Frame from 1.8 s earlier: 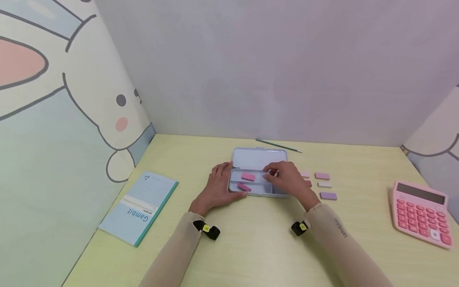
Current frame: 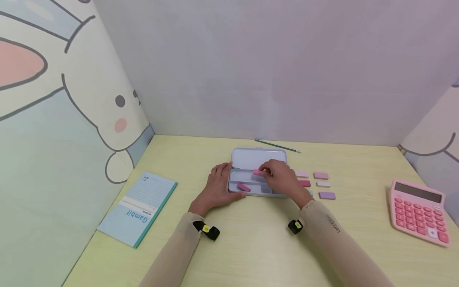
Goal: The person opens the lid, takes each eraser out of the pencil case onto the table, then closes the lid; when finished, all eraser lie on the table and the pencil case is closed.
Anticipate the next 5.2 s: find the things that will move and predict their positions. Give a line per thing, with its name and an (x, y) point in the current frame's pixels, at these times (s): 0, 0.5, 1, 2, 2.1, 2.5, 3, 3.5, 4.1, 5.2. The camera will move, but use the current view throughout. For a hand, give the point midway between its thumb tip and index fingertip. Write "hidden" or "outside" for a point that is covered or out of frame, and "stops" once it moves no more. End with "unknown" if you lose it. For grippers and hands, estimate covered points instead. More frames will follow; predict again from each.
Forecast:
pink eraser: (259, 172) (285, 179) (304, 193) hidden hidden hidden (310, 203) stops
magenta eraser: (244, 187) (244, 187) (244, 187) (244, 187) (244, 187) (244, 187) (244, 187) (244, 186) (269, 187) (331, 203)
right hand: (261, 175) (288, 181) (308, 196) (301, 201) (297, 200) (266, 193) (245, 189) (246, 187) (271, 188) (338, 207)

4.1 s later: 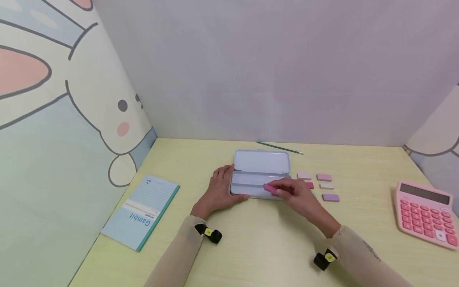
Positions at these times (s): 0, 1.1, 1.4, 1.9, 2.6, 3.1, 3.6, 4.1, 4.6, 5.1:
magenta eraser: (271, 189) (334, 205) stops
right hand: (273, 190) (341, 209) (341, 211) (340, 211) (321, 179) (305, 163) (293, 152) (293, 148) (300, 150) (297, 166)

